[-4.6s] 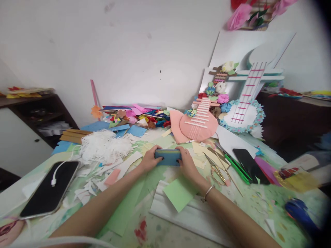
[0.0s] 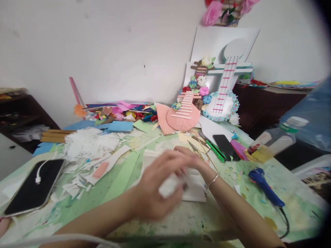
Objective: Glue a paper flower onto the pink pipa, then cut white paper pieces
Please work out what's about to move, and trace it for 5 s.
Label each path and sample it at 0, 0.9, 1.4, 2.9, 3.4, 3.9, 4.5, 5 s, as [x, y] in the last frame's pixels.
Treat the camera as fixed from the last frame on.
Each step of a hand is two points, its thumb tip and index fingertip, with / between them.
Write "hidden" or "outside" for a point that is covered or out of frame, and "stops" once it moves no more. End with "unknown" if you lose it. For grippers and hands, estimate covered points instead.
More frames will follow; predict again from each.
light green paper rectangle: [144, 126] [144, 126] [144, 126] [144, 126] [144, 126] [146, 126] [147, 119] [181, 159]
creased white paper sheet: [176, 178] [169, 151] [174, 155] [183, 141] [184, 141] [182, 141] [180, 155] [186, 175]
left hand: [172, 169]/[178, 149] [160, 150]/[159, 146] [155, 152]/[152, 152] [147, 161]/[150, 149] [126, 139]/[130, 135] [143, 119]/[140, 119] [140, 120]/[140, 117] [171, 156]/[172, 150]
right hand: [176, 159]/[174, 157] [180, 146]/[182, 141] [194, 148]/[192, 146] [203, 141]/[202, 135] [202, 139]/[200, 134] [195, 137]/[193, 132] [188, 146]/[183, 136] [196, 159]/[190, 151]

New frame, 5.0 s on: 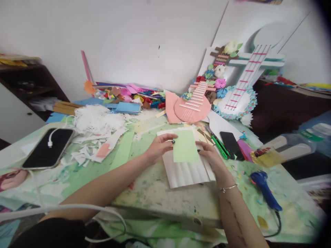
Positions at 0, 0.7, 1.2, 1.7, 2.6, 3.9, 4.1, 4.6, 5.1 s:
light green paper rectangle: [185, 147] [178, 140] [184, 141] [180, 138] [170, 143] [158, 145] stops
creased white paper sheet: [187, 164] [192, 156] [195, 156] [196, 157] [187, 160] [182, 146] stops
left hand: [175, 143]/[177, 137] [172, 136]/[173, 134] [177, 137]/[179, 135] [171, 135]/[172, 133] [164, 136]/[167, 137] [153, 150]/[156, 143] [149, 146]/[154, 142] [149, 144]/[153, 142] [150, 144]/[153, 145]
right hand: [199, 151]/[194, 142] [207, 151]/[206, 145] [207, 149]/[208, 142] [209, 148]/[208, 142] [209, 149]/[206, 143] [160, 156]/[157, 147] [160, 155]/[156, 146] stops

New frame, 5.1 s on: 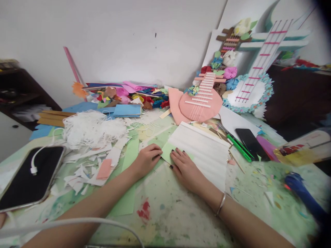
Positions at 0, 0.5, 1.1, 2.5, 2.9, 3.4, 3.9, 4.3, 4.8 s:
light green paper rectangle: [173, 155] [173, 155] [174, 156] [174, 156] [175, 157] [177, 163] [180, 185] [182, 159] [180, 154]
creased white paper sheet: [199, 154] [200, 154] [200, 154] [200, 154] [200, 152] [199, 154] [195, 164] [194, 159] [192, 159]
left hand: [160, 154]/[164, 155] [160, 154]/[164, 155] [160, 155]/[165, 156] [161, 156]/[165, 157] [160, 157]/[166, 155] [161, 164]/[166, 164] [162, 191]/[174, 186] [165, 161]/[166, 162] [165, 157]/[166, 158]
right hand: [173, 165]/[169, 154] [174, 165]/[169, 156] [175, 166]/[167, 157] [172, 167]/[168, 157] [173, 167]/[169, 156] [186, 171]/[179, 160] [195, 191]/[182, 180] [196, 168]/[191, 173] [192, 160]/[189, 157]

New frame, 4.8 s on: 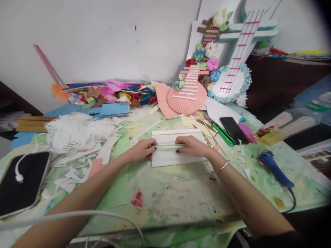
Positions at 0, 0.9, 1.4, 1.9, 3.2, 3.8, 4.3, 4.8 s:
left hand: [154, 150]/[155, 151] [154, 149]/[157, 150] [157, 149]/[157, 150] [156, 149]/[157, 149] [165, 158]/[173, 156] [173, 170]/[175, 155] stops
right hand: [179, 150]/[177, 147] [182, 145]/[178, 148] [181, 146]/[179, 148] [180, 146]/[179, 148] [181, 146]/[179, 148] [181, 146]/[176, 145] [174, 134]/[167, 132] [168, 122]/[165, 122]

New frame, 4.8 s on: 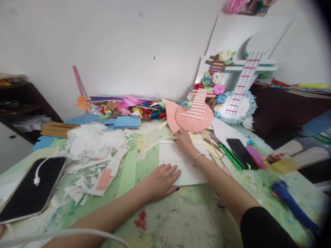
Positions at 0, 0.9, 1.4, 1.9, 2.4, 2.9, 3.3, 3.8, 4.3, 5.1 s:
creased white paper sheet: [186, 163] [187, 167] [188, 161] [185, 158] [182, 156] stops
left hand: [178, 189]/[181, 173] [173, 184]/[179, 174] [163, 174]/[173, 169] [165, 160]/[162, 162] [165, 159]/[165, 154] [164, 159]/[166, 148] [165, 160]/[173, 154] [166, 165]/[177, 158] [165, 163]/[177, 158] [165, 162]/[175, 156]
right hand: [176, 139]/[173, 138] [180, 160]/[177, 155] [192, 172]/[183, 172] [188, 157]/[182, 156] [187, 156]/[179, 151] [186, 156]/[173, 147] [186, 157]/[176, 149] [186, 157]/[176, 145] [178, 141]/[174, 140] [174, 139]/[171, 139]

